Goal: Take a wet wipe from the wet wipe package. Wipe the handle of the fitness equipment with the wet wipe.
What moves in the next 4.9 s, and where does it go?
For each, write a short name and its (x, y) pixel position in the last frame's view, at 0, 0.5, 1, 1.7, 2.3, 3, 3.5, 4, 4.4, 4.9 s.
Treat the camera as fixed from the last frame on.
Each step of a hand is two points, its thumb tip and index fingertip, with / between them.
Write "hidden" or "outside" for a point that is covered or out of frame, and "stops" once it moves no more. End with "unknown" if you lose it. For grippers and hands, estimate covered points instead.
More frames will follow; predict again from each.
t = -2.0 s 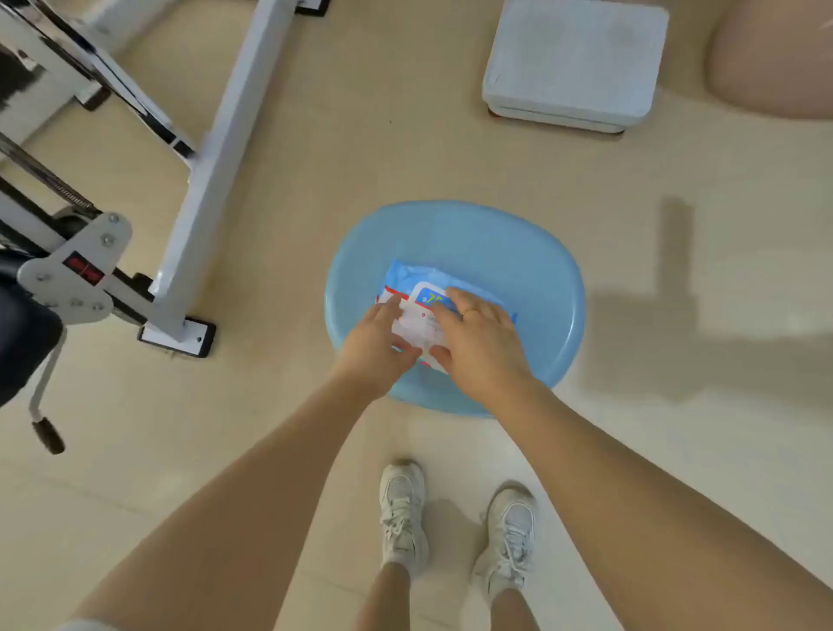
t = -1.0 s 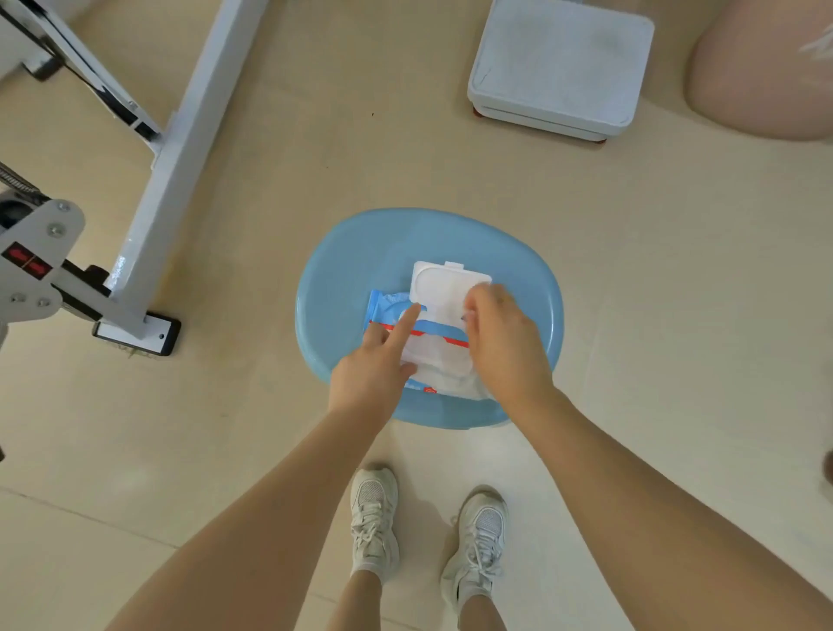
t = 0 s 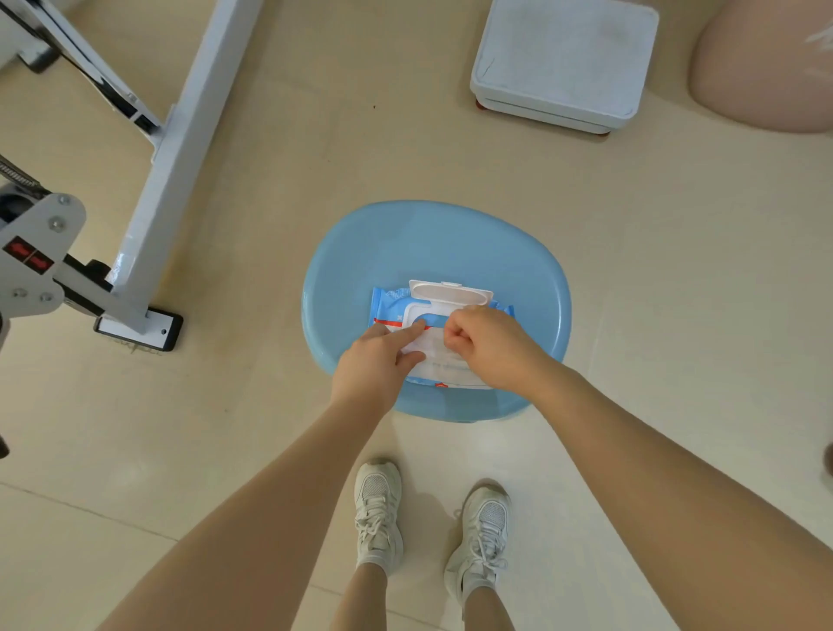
blue and white wet wipe package: (437, 337) (437, 336) (444, 342) (435, 333) (435, 329) (426, 333) (420, 336) stops
white wet wipe: hidden hidden hidden (459, 323) (499, 325) hidden hidden hidden hidden hidden
left hand: (419, 345)/(423, 314) (419, 347)/(422, 315) (423, 347)/(429, 317) (414, 341)/(415, 313) (433, 355)/(444, 310) unknown
right hand: (455, 332)/(450, 346) (454, 327)/(447, 324) (455, 328)/(458, 334) (494, 302)/(488, 310) (519, 296)/(511, 289) unknown

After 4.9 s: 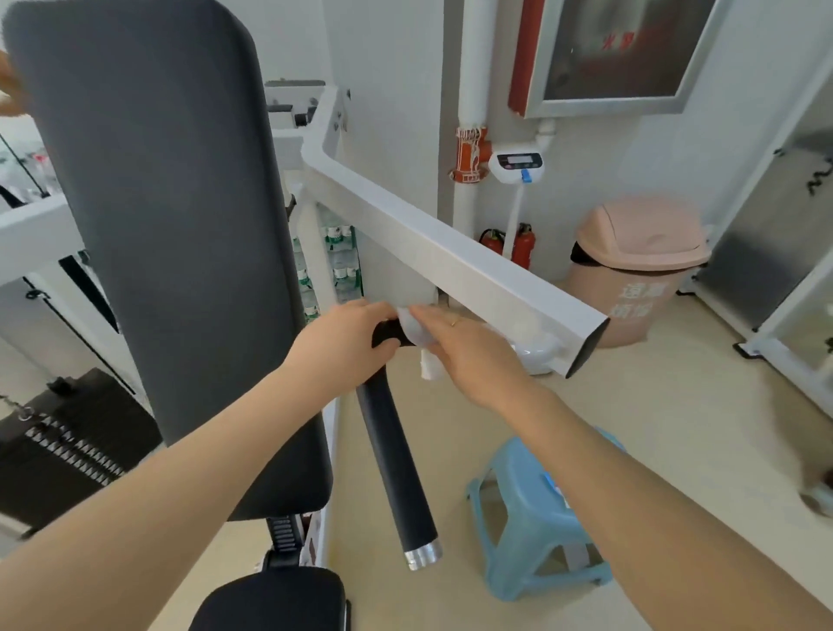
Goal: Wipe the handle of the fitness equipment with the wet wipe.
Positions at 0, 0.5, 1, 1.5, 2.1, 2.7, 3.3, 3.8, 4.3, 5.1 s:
white wet wipe: (416, 328) (441, 336) (421, 333) (379, 356) (369, 440) (396, 462) (397, 478) (379, 433) (408, 356) (454, 357)
left hand: (396, 331)/(403, 313) (379, 337)/(387, 322) (373, 345)/(379, 338) (341, 361)/(364, 351) (305, 399)/(331, 402) (357, 473)/(380, 460) (359, 485)/(373, 470) (342, 426)/(351, 412) (363, 380)/(353, 342) (381, 366)/(366, 320)
right hand: (430, 338)/(409, 296) (453, 369)/(447, 326) (441, 365)/(430, 318) (395, 366)/(360, 338) (387, 518)/(371, 515) (404, 419)/(387, 423) (360, 486)/(384, 463) (396, 455)/(353, 407) (415, 348)/(401, 307) (469, 371)/(467, 347)

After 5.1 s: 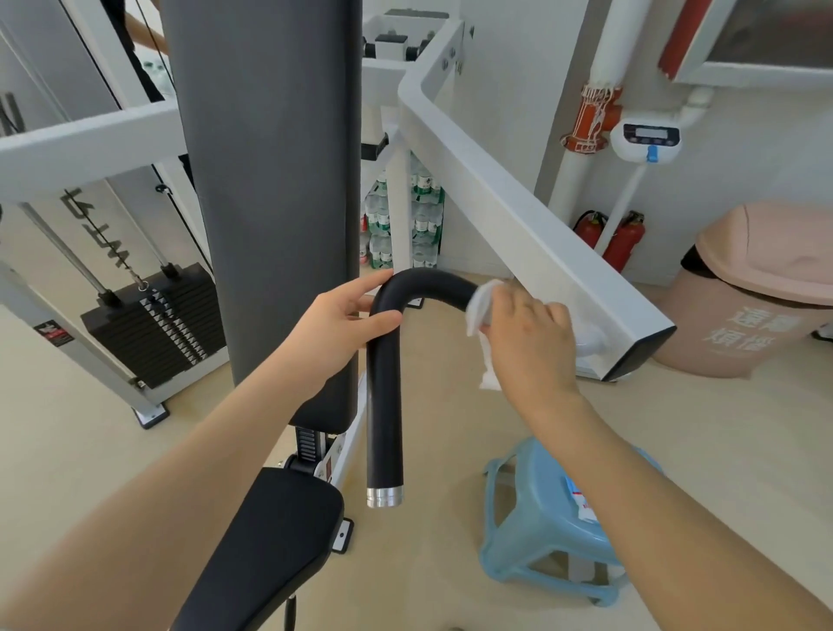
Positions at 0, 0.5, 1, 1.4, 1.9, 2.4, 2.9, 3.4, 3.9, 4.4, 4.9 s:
white wet wipe: (484, 325) (484, 317) (389, 319) (381, 388) (386, 410) (384, 461) (360, 460) (372, 341) (394, 310) (437, 311) (460, 321)
left hand: (398, 310)/(397, 261) (399, 312)/(389, 294) (316, 334)/(337, 310) (325, 352)/(351, 340) (368, 387)/(366, 386) (348, 379)/(354, 364) (342, 378)/(356, 370) (312, 377)/(329, 364) (360, 333)/(366, 301) (393, 336)/(379, 281) (392, 337)/(379, 282)
right hand: (496, 343)/(501, 318) (520, 345)/(514, 299) (396, 362)/(373, 377) (400, 439)/(340, 450) (388, 378)/(405, 341) (371, 430)/(370, 419) (356, 479)/(344, 431) (415, 357)/(370, 365) (420, 312)/(404, 278) (456, 299)/(461, 260) (484, 314)/(490, 287)

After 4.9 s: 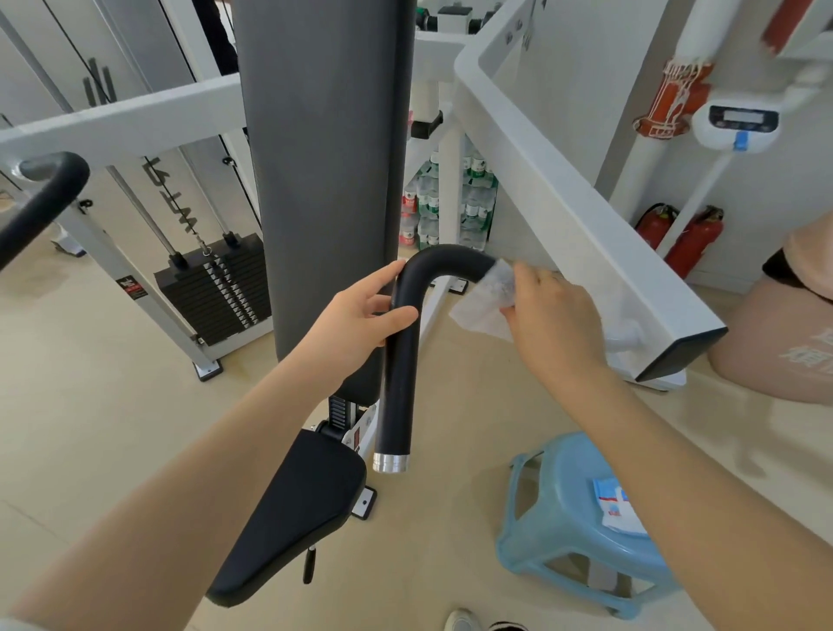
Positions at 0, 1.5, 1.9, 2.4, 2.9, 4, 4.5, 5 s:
white wet wipe: (487, 303) (450, 297) (391, 375) (439, 334) (371, 380) (377, 347) (255, 438) (55, 393)
left hand: (413, 311)/(406, 256) (407, 314)/(409, 261) (393, 331)/(402, 284) (397, 347)/(397, 285) (358, 328)/(381, 323) (352, 345)/(377, 328) (240, 423)/(257, 396) (32, 373)/(30, 375)
right hand: (512, 298)/(521, 270) (458, 295)/(435, 282) (419, 339)/(382, 346) (434, 338)/(403, 332) (370, 413)/(379, 391) (389, 379)/(372, 383) (245, 414)/(248, 387) (60, 363)/(51, 366)

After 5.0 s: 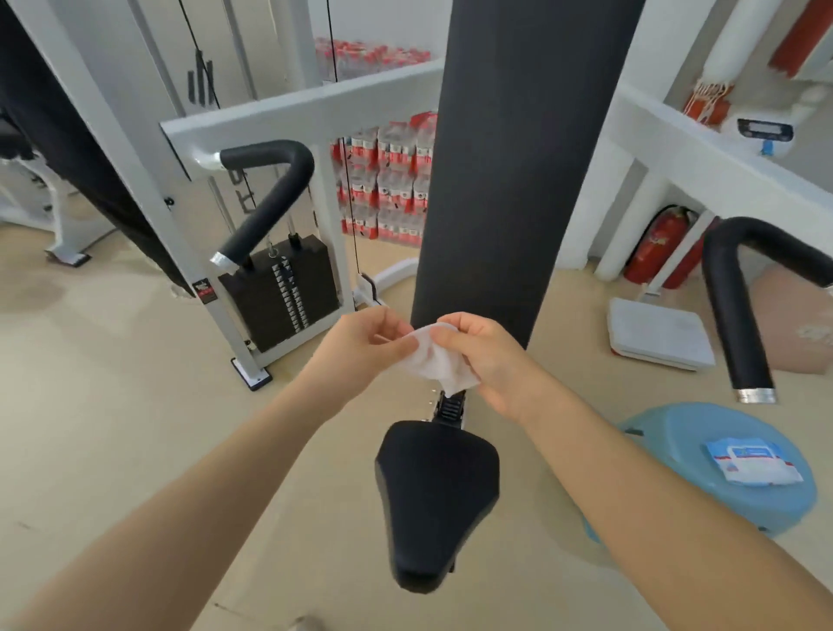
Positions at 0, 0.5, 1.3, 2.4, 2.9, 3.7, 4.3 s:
white wet wipe: (439, 358) (312, 215) (215, 148) (282, 167) (297, 186) (273, 184) (259, 217)
left hand: (417, 340)/(416, 341) (247, 192)/(259, 187) (224, 162)/(232, 151) (238, 163)/(253, 142) (262, 164)/(283, 149) (237, 178)/(255, 156) (236, 195)/(255, 183)
right hand: (429, 330)/(427, 333) (331, 194)/(332, 194) (226, 161)/(213, 132) (285, 170)/(299, 125) (296, 154)/(310, 153) (223, 214)/(238, 210) (230, 230)/(246, 245)

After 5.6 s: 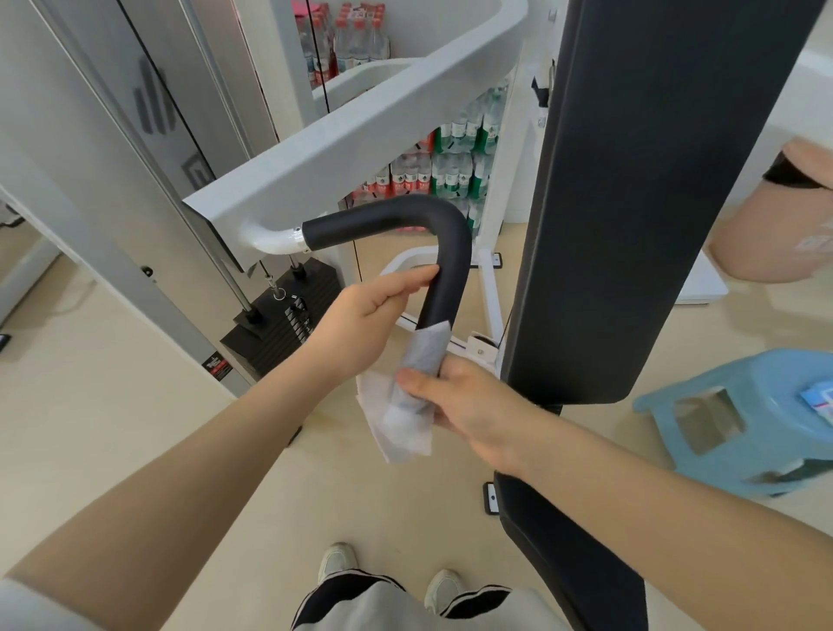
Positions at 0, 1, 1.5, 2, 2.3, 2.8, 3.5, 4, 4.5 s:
white wet wipe: (404, 397) (487, 209) (361, 227) (349, 231) (440, 247) (435, 303) (407, 404) (457, 337) (425, 300)
left hand: (402, 288)/(435, 265) (321, 231)/(349, 207) (265, 221)/(294, 193) (328, 227)/(338, 195) (354, 246)/(358, 203) (349, 244)/(351, 194) (392, 339)/(417, 331) (379, 354)/(406, 345) (353, 334)/(386, 338)
right hand: (394, 372)/(385, 368) (408, 218)/(375, 171) (366, 225)/(378, 192) (355, 222)/(342, 203) (433, 223)/(452, 219) (432, 261)/(421, 273) (390, 364)/(379, 365) (468, 292)/(468, 247) (404, 340)/(391, 336)

